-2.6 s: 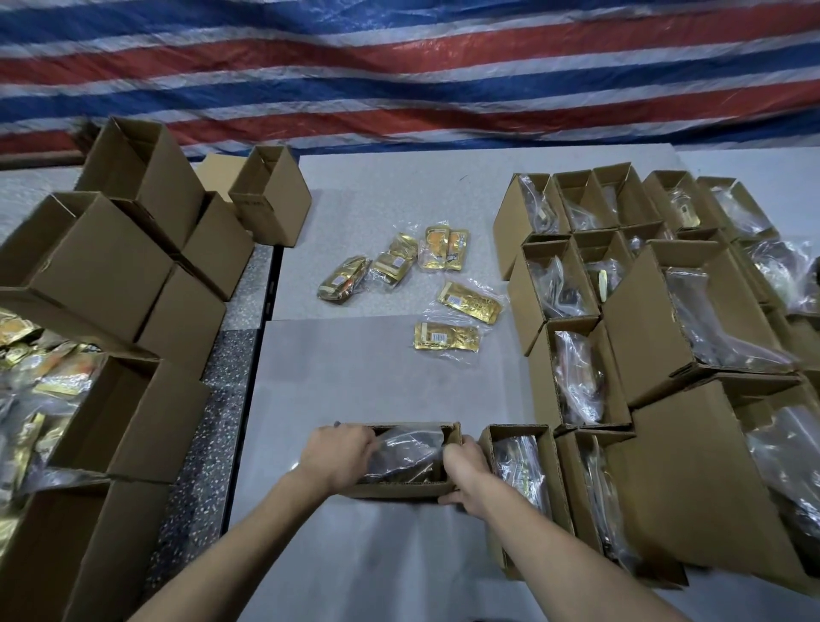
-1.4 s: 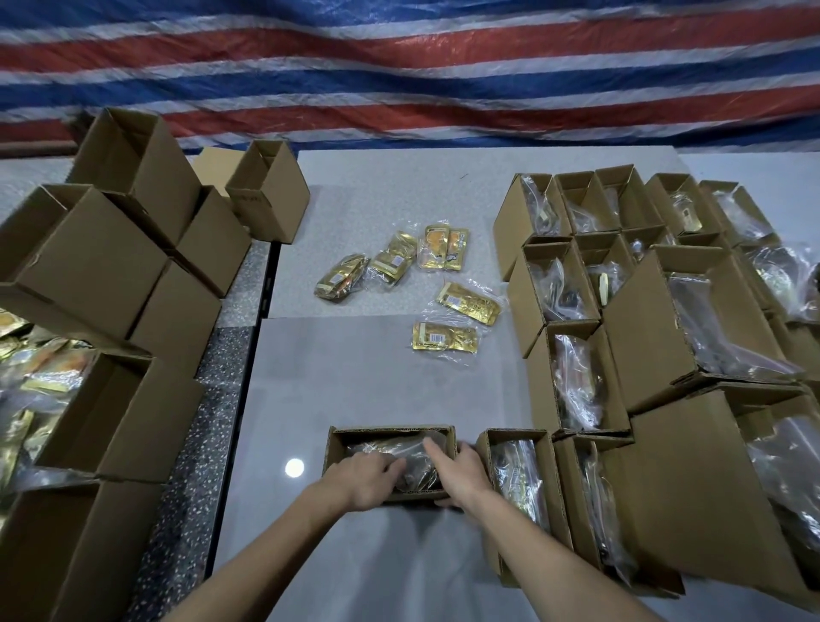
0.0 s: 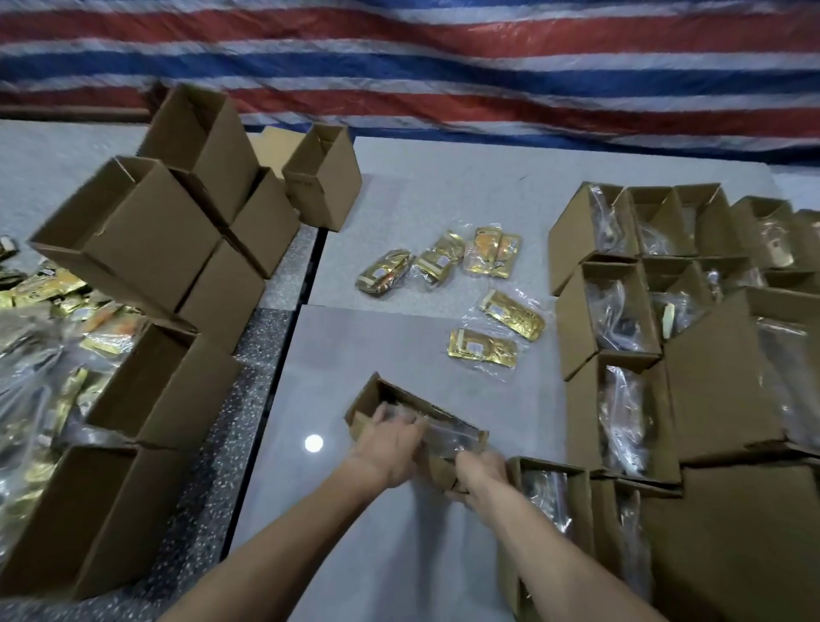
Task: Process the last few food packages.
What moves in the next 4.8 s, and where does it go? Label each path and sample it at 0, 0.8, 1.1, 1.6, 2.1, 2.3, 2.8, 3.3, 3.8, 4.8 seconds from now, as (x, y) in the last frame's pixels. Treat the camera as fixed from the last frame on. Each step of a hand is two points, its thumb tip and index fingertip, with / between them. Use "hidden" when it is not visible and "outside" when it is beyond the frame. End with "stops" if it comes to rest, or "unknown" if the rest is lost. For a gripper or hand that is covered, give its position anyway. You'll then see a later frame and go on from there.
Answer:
small open cardboard box: (416, 436) (460, 392) (497, 386) (553, 399) (556, 406) stops
clear bag of gold food packets: (429, 433) (468, 398) (499, 394) (552, 408) (562, 416) stops
small open cardboard box: (92, 519) (92, 519) (92, 519) (92, 519) (92, 519) (92, 519) (92, 519) (129, 516) (249, 496) (438, 425)
left hand: (408, 452)/(419, 419) (445, 404)/(447, 395) (483, 389)/(486, 384) (534, 398)/(535, 394) (515, 409)/(519, 413) (452, 424)/(449, 423) (204, 407)/(195, 410) (154, 524)/(160, 504) (282, 499)/(280, 492) (452, 435)/(448, 424)
right hand: (458, 461)/(454, 454) (453, 418)/(451, 441) (469, 418)/(449, 441) (492, 448)/(467, 472) (484, 471)/(467, 483) (463, 474)/(450, 483) (365, 431)/(362, 438) (375, 418)/(369, 426) (403, 420)/(400, 432) (480, 442)/(487, 419)

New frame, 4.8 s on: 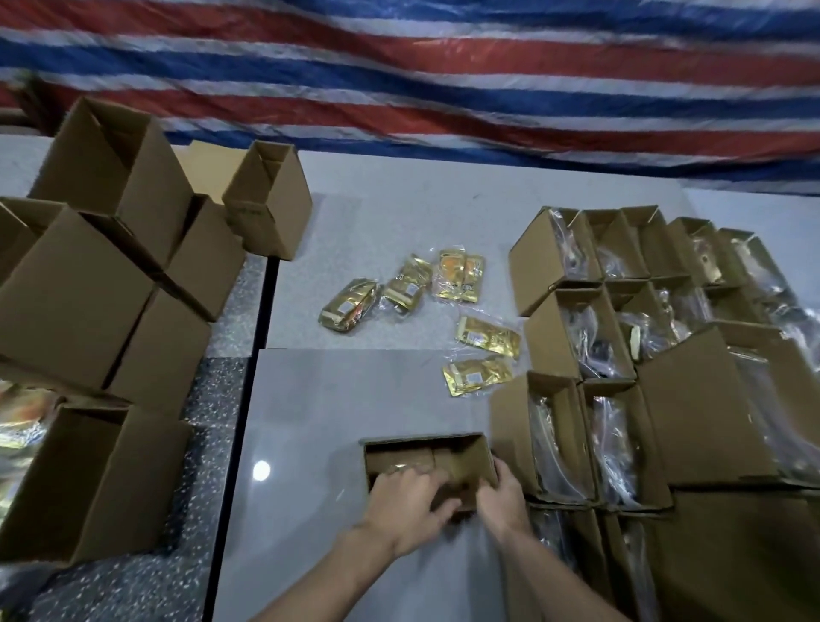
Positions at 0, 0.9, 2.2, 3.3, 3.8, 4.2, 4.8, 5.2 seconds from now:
small open cardboard box: (429, 475) (426, 484) (423, 508) (413, 486) (408, 490) (416, 468) (424, 459) (428, 439)
flat zip bag of gold food packets: (483, 355) (486, 352) (395, 426) (449, 450) (421, 508) (416, 483) (428, 464) (404, 511)
left hand: (455, 497)/(446, 480) (459, 397)/(480, 370) (363, 388)/(367, 394) (454, 400)/(462, 402) (410, 490)/(411, 491) (392, 453)/(407, 450) (420, 452)/(411, 453) (399, 357)/(404, 363)
right hand: (478, 492)/(480, 462) (486, 464)/(479, 456) (476, 480)/(449, 459) (454, 463)/(464, 466) (453, 465)/(448, 479) (470, 448)/(465, 453) (472, 431)/(474, 434) (478, 408)/(478, 413)

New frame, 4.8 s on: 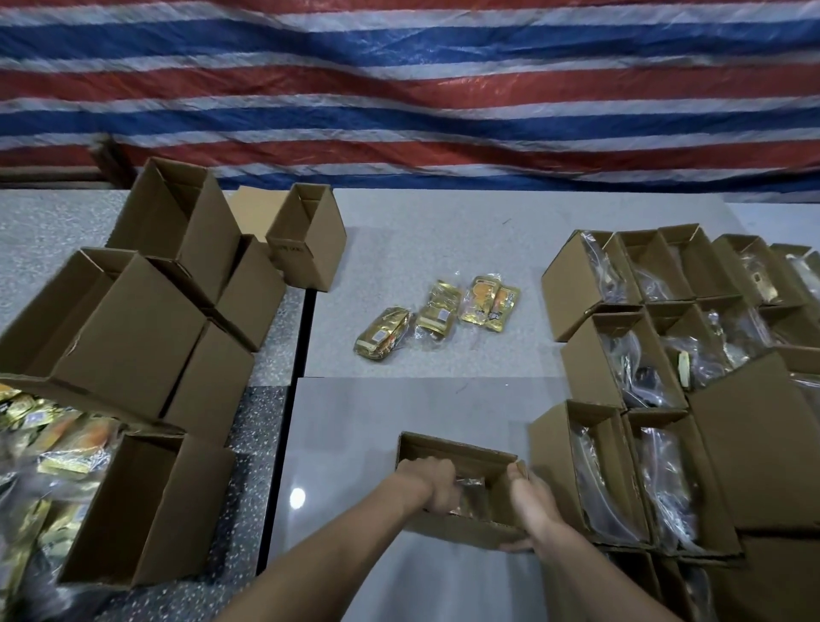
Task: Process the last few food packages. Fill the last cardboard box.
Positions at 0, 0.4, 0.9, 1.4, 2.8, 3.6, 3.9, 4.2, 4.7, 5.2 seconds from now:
small open cardboard box: (461, 491) (465, 467) (468, 458) (469, 452) (468, 536) (451, 538) (455, 529) (461, 533) (453, 546) (450, 544)
flat zip bag of gold food packets: (466, 498) (445, 546) stops
compact bag of gold food packets: (383, 333) (383, 333) (383, 333) (383, 333) (383, 468) (362, 462) (393, 435) (427, 435) (477, 508) (466, 538)
left hand: (457, 485)/(448, 485) (434, 386)/(439, 393) (367, 376)/(373, 383) (374, 342)/(379, 364) (378, 483)/(355, 472) (366, 488)/(348, 469) (396, 469)/(372, 444) (415, 478)/(390, 441) (455, 539)/(455, 477) (439, 551)/(439, 523)
right hand: (511, 463)/(513, 466) (516, 438)/(516, 443) (513, 428)/(512, 429) (510, 421)/(511, 423) (529, 526)/(506, 507) (505, 531)/(497, 508) (512, 537)/(512, 510) (521, 531)/(516, 507) (505, 542)/(499, 525) (509, 558)/(496, 542)

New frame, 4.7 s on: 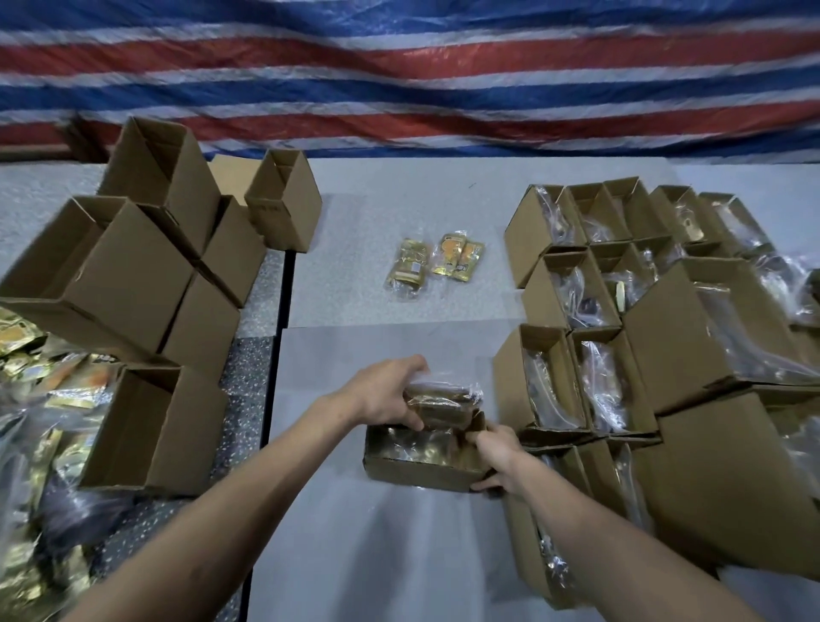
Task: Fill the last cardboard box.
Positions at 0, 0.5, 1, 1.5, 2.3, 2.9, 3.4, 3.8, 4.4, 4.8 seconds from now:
small open cardboard box: (427, 449) (423, 445) (422, 447) (430, 415) (438, 325) (507, 286) (520, 294) stops
compact bag of gold food packets: (442, 403) (435, 431) (433, 446) (436, 418) (438, 325) (506, 285) (517, 297) stops
left hand: (423, 426)/(423, 379) (412, 443)/(411, 419) (406, 440)/(411, 445) (414, 417)/(410, 401) (427, 338)/(434, 339) (499, 283)/(484, 277) (505, 294)/(500, 291) (471, 310)/(466, 308) (250, 382)/(235, 359) (190, 421)/(187, 408)
right hand: (469, 438)/(465, 429) (472, 450)/(461, 438) (472, 445)/(463, 443) (477, 425)/(473, 419) (449, 354)/(451, 370) (466, 384)/(462, 387) (473, 386)/(467, 390) (467, 383)/(459, 385) (437, 377)/(429, 378) (434, 389)/(428, 391)

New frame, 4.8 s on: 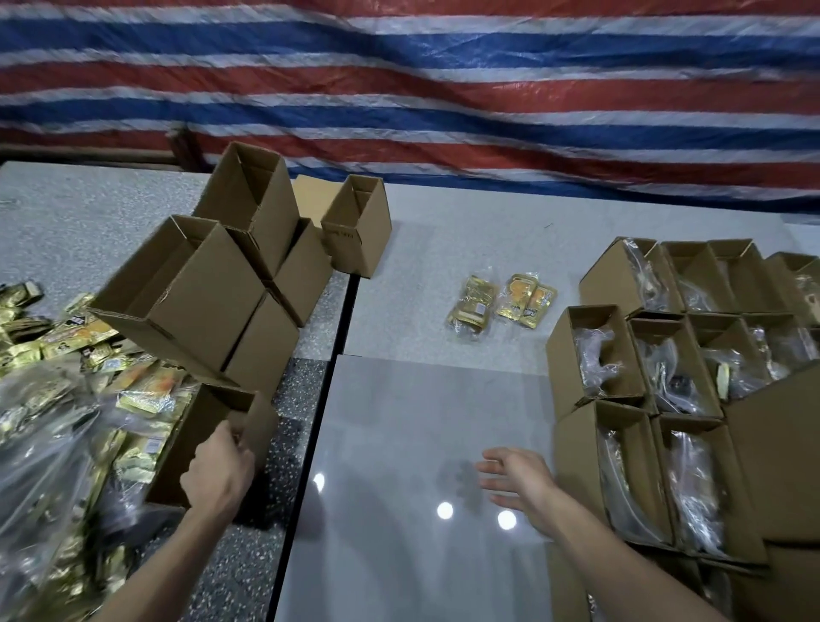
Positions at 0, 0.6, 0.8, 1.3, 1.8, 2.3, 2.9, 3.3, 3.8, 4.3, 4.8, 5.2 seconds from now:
small open cardboard box: (211, 446) (322, 387) (390, 395) (462, 427) (480, 437) (484, 429) (466, 436) (451, 448) (453, 495) (458, 528) stops
clear bag of gold food packets: (471, 305) (471, 305) (471, 305) (471, 305) (471, 305) (471, 305) (465, 316) (432, 358) (410, 432) (410, 473) (408, 463) (431, 456)
left hand: (240, 449)/(239, 434) (342, 401)/(349, 388) (394, 410)/(410, 397) (465, 442)/(486, 437) (473, 347)/(473, 350) (461, 333)/(450, 342) (448, 340)/(446, 340) (401, 379)/(405, 375) (383, 409)/(374, 433) (424, 465)/(416, 463) (401, 450)/(413, 448) (411, 449)/(421, 446)
right hand: (491, 457)/(484, 458) (501, 458)/(493, 458) (511, 432)/(506, 437) (513, 420)/(538, 407) (539, 427)/(540, 397) (536, 404)/(542, 385) (520, 406)/(512, 380) (509, 419)/(500, 393) (510, 457)/(497, 432) (514, 489)/(498, 463) (523, 515)/(506, 484) (527, 530)/(511, 492)

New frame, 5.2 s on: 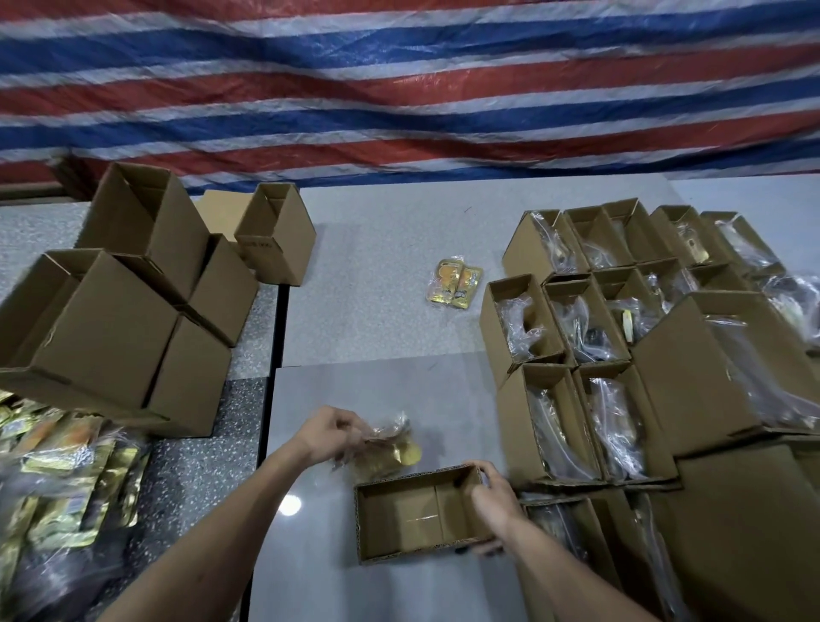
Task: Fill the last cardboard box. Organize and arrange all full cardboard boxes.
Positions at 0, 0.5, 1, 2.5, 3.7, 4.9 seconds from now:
small open cardboard box: (423, 513) (420, 509) (416, 502) (410, 487) stops
clear bag of gold food packets: (381, 449) (378, 407) (419, 472) (422, 480) (420, 486) (391, 484)
left hand: (358, 445)/(366, 441) (351, 389)/(369, 395) (393, 441)/(400, 450) (410, 482)/(394, 474) (388, 473)/(385, 472) (378, 465)/(370, 473)
right hand: (478, 497)/(460, 465) (458, 468)/(462, 463) (458, 455)/(460, 458) (440, 465)/(448, 453) (462, 472)/(459, 468) (406, 467)/(408, 468)

